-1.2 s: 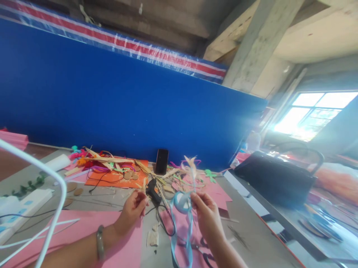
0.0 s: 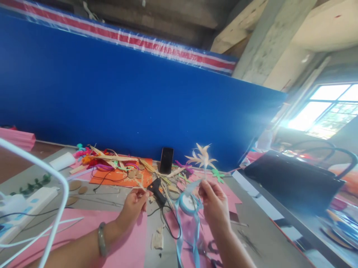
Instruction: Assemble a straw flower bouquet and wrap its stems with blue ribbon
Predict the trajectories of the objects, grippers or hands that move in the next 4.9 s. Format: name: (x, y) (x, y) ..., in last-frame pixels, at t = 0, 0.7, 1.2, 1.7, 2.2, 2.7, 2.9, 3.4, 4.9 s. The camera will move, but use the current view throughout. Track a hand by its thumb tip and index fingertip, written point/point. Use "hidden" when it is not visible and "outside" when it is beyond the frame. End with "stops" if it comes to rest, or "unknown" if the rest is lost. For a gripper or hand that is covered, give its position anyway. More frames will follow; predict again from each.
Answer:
large straw flower: (202, 159) (219, 193) (216, 194) stops
small straw flower: (141, 184) (144, 186) (145, 186) (146, 186) stops
blue ribbon length: (196, 234) (197, 242) (194, 242) (205, 240) (210, 242) stops
left hand: (150, 192)/(146, 195) (149, 196)/(145, 198) (150, 198)/(146, 199) (149, 198)/(145, 200) (148, 199)/(145, 201) stops
right hand: (202, 181)/(201, 184) (221, 201)/(220, 198) (205, 213)/(208, 216) (219, 211)/(216, 210) (192, 235)/(185, 215) (166, 229)/(162, 215) (159, 228)/(153, 210) (163, 245)/(159, 232) (214, 253)/(212, 256)

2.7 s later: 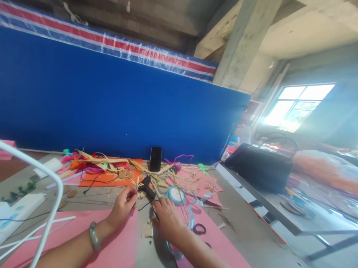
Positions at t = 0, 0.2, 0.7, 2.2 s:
right hand: (155, 219)/(152, 207) (149, 219)/(143, 204) (153, 232)/(150, 223) (197, 233)/(196, 236)

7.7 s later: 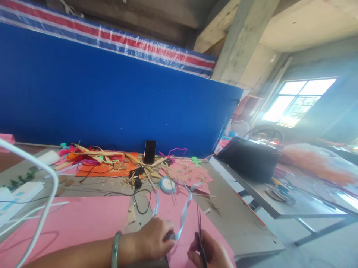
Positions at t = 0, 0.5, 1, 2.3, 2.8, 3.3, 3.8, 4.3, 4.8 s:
black-handled scissors: (200, 238) (182, 232) (198, 213) (178, 239) (172, 229) (170, 225) (171, 226) (172, 227) (182, 210)
blue ribbon length: (182, 222) (187, 216) (183, 217) (175, 210) (171, 208) (170, 205) (168, 204) (164, 203) (164, 213)
left hand: (171, 242)/(171, 242) (175, 240)/(173, 244) (163, 221)/(162, 224) (160, 204)/(160, 204) (160, 206)/(160, 197) (162, 211)/(160, 202) (163, 208)/(159, 211) (162, 208)/(160, 212) (153, 195)/(151, 197)
right hand: (186, 246)/(192, 246) (181, 236)/(185, 237) (196, 217)/(200, 218) (173, 246)/(184, 249) (166, 235)/(174, 242) (161, 229)/(173, 237) (162, 229)/(174, 237) (163, 230)/(176, 238) (172, 211)/(181, 220)

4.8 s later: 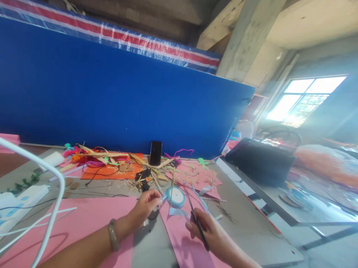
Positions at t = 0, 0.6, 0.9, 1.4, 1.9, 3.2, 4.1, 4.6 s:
black-handled scissors: (196, 218) (191, 224) (191, 236) (197, 219) (169, 185) (194, 214) (180, 213) (180, 213)
blue ribbon spool: (176, 197) (176, 197) (176, 197) (174, 202) (173, 208) (170, 207) stops
left hand: (162, 201)/(160, 203) (160, 194)/(158, 202) (157, 191)/(157, 195) (150, 185)/(156, 196) (137, 182)/(151, 192) (138, 173)/(148, 182) (167, 213)/(160, 213) (158, 194)/(155, 200)
right hand: (185, 220)/(194, 229) (198, 232)/(195, 230) (203, 243)/(197, 239) (197, 225)/(200, 224) (167, 190)/(171, 185) (197, 213)/(194, 203) (188, 223)/(185, 213) (184, 216)/(185, 209)

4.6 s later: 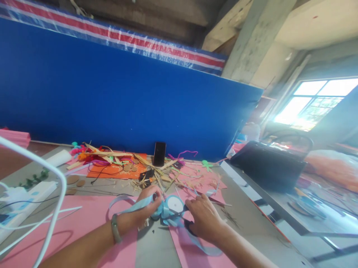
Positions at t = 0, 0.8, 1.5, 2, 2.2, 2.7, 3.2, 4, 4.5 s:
black-handled scissors: (183, 215) (180, 213) (179, 201) (179, 202) (178, 201) (178, 202) (177, 201) (184, 203) (184, 204)
blue ribbon length: hidden hidden hidden hidden hidden hidden hidden (138, 198) (155, 217)
right hand: (188, 219)/(188, 212) (189, 215)/(188, 209) (184, 200)/(184, 195) (186, 200)/(187, 205) (186, 198)/(186, 200) (184, 200)/(186, 203) (183, 200)/(183, 198) (189, 195)/(191, 199) (188, 197)/(189, 198)

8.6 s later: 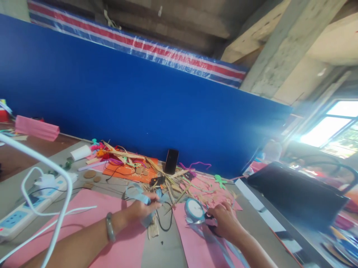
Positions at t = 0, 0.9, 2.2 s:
black-handled scissors: (209, 219) (204, 226) (204, 226)
blue ribbon spool: (194, 210) (193, 206) (193, 202)
blue ribbon length: (142, 199) (143, 199) (208, 221)
left hand: (161, 203)/(159, 205) (164, 206)/(158, 209) (150, 190)/(147, 203)
right hand: (211, 223)/(208, 221) (200, 219)/(197, 212) unknown

